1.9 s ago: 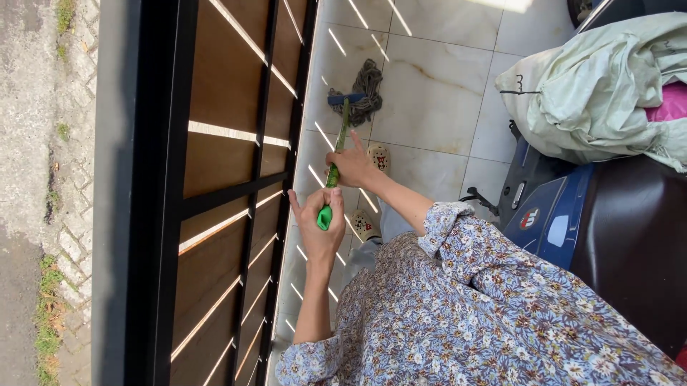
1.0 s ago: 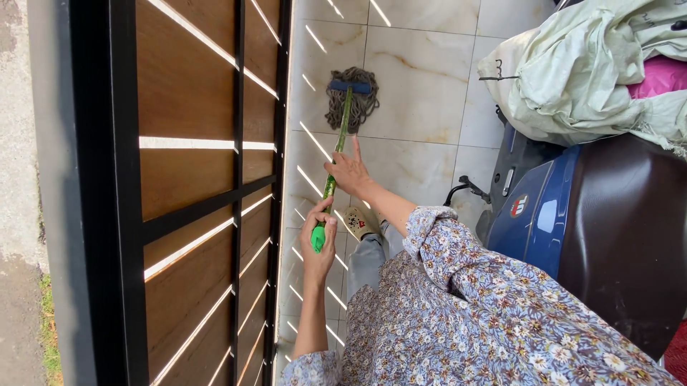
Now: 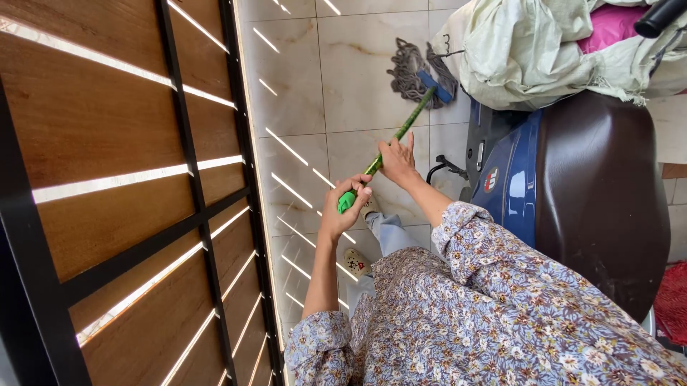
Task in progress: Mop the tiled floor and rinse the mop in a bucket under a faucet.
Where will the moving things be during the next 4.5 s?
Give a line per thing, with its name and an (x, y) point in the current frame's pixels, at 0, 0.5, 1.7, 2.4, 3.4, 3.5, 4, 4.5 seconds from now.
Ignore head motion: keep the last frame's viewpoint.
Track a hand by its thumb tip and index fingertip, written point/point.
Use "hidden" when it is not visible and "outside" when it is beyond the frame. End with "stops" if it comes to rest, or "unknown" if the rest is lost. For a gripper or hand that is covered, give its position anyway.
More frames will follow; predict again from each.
string mop with green handle: (404, 130) (363, 178) (303, 235) (319, 189) (299, 251) (298, 244) (305, 207) (309, 185)
left hand: (369, 190)/(362, 197) (346, 261)/(341, 268) (289, 339)/(294, 338) (340, 285)/(336, 290) (306, 351)/(308, 355) (299, 345)/(302, 348) (322, 311)/(319, 314) (331, 280)/(322, 283)
right hand: (379, 163)/(381, 150) (346, 200)/(349, 195) (301, 255)/(301, 250) (326, 219)/(323, 208) (310, 257)/(306, 253) (308, 254)/(305, 249) (321, 229)/(312, 223) (325, 206)/(315, 196)

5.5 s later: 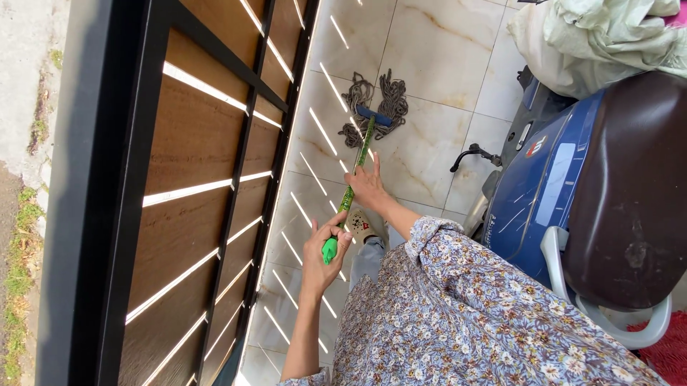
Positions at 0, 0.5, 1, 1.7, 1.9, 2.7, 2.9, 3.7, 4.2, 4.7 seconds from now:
string mop with green handle: (362, 157) (386, 128) (426, 103) (402, 158) (386, 190) (387, 159) (389, 141) (383, 193) (389, 183) (398, 100)
left hand: (350, 233)/(343, 240) (378, 205)/(368, 210) (438, 180)/(426, 176) (408, 244)/(394, 249) (391, 280)/(379, 284) (397, 244)/(387, 246) (396, 224)/(386, 226) (380, 278)/(368, 281) (399, 269)/(390, 273) (400, 168)/(394, 176)
right hand: (352, 188)/(350, 182) (377, 167)/(373, 152) (417, 142)/(411, 128) (391, 190)/(387, 181) (371, 215)/(371, 205) (388, 190)/(378, 179) (387, 174)/(380, 163) (374, 217)/(372, 206) (386, 208)/(375, 201) (388, 136)/(378, 129)

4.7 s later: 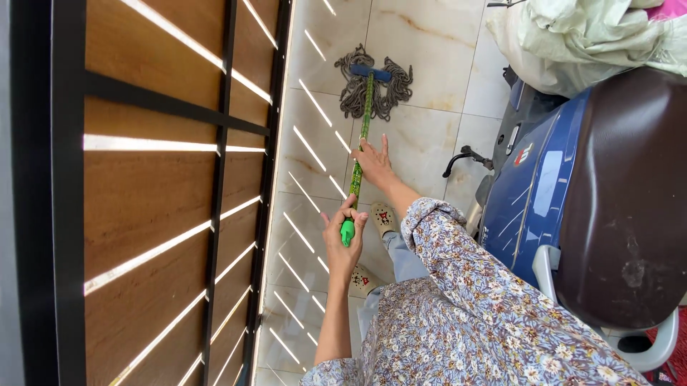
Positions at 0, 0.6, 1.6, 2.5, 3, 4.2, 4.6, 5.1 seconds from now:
string mop with green handle: (364, 132) (433, 103) (327, 113) (290, 302) (291, 334) (330, 144) (314, 148) (315, 120)
left hand: (365, 213)/(360, 220) (411, 163)/(403, 168) (351, 191)/(349, 198) outside outside (350, 228)/(347, 228) (337, 233)/(335, 238) (337, 195)/(337, 201)
right hand: (363, 163)/(352, 156) (414, 140)/(412, 130) (341, 154)/(329, 145) (311, 295)/(305, 294) (310, 320)/(306, 317) (342, 171)/(334, 161) (327, 177)/(323, 171) (340, 150)/(327, 143)

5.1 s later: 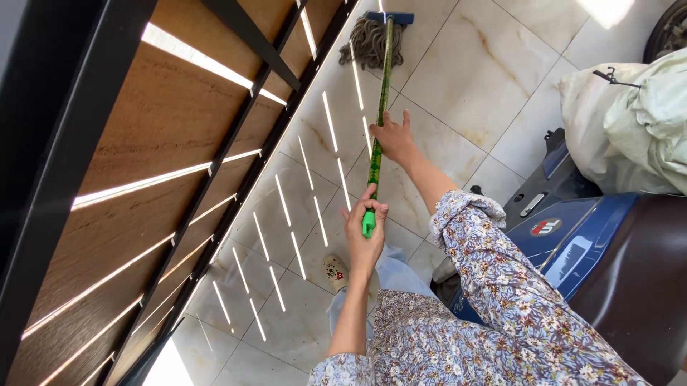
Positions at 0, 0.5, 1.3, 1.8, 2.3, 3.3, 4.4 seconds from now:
string mop with green handle: (382, 107) (340, 169) (350, 126) (335, 173) (294, 274) (308, 300) (479, 233)
left hand: (385, 205)/(380, 210) (335, 277)/(334, 282) (346, 227)/(344, 230) (340, 282)/(338, 284) outside outside (432, 299)/(420, 298)
right hand: (383, 146)/(372, 132) (342, 196)/(335, 181) (354, 160)/(348, 146) (348, 198)/(338, 183) (310, 278)/(299, 264) (313, 291)/(307, 280) (438, 238)/(447, 227)

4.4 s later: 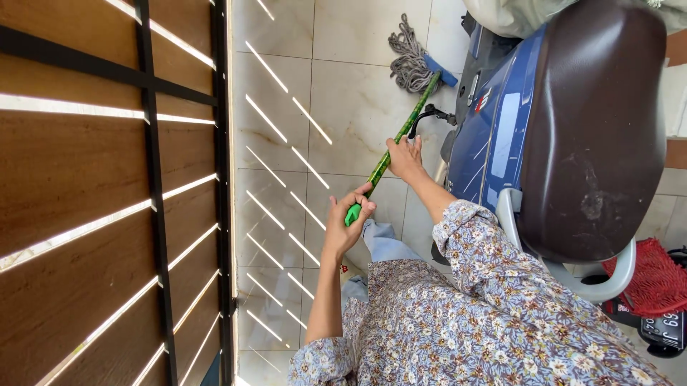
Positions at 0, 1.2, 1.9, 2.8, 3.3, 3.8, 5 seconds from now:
string mop with green handle: (406, 129) (295, 287) (303, 301) (392, 141) (428, 132) (380, 176) (358, 230)
left hand: (373, 203)/(366, 210) outside outside (376, 222)/(371, 224) (410, 200)/(402, 203) (376, 274)/(370, 276) (354, 332)/(347, 331)
right hand: (389, 159)/(391, 145) (298, 282)/(298, 271) (301, 285)/(302, 279) (383, 165)/(379, 152) (409, 158)/(410, 143) (361, 196)/(364, 183) (358, 237)/(353, 226)

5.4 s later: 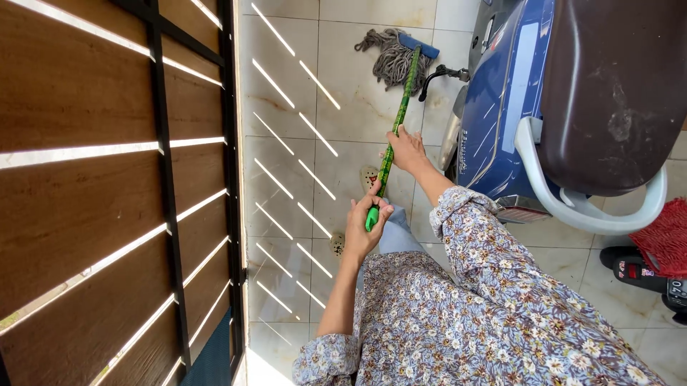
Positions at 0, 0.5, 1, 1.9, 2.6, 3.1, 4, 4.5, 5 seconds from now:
string mop with green handle: (398, 120) (349, 179) (279, 256) (371, 198) (399, 100) (421, 130) (395, 222) (407, 172) (409, 145)
left hand: (392, 207)/(384, 208) (339, 268)/(332, 269) (290, 360)/(289, 360) (380, 294)/(375, 293) (402, 183)/(399, 186) (406, 206)/(402, 209) (355, 298)/(357, 301) (359, 242)/(361, 239) (365, 207)/(366, 200)
right hand: (380, 154)/(389, 136) (329, 202)/(348, 187) (278, 267)/(282, 246) (362, 203)/(360, 194) (382, 127)/(378, 110) (394, 147)/(399, 134) (375, 227)/(379, 220) (383, 187)/(392, 172) (384, 160)/(401, 144)

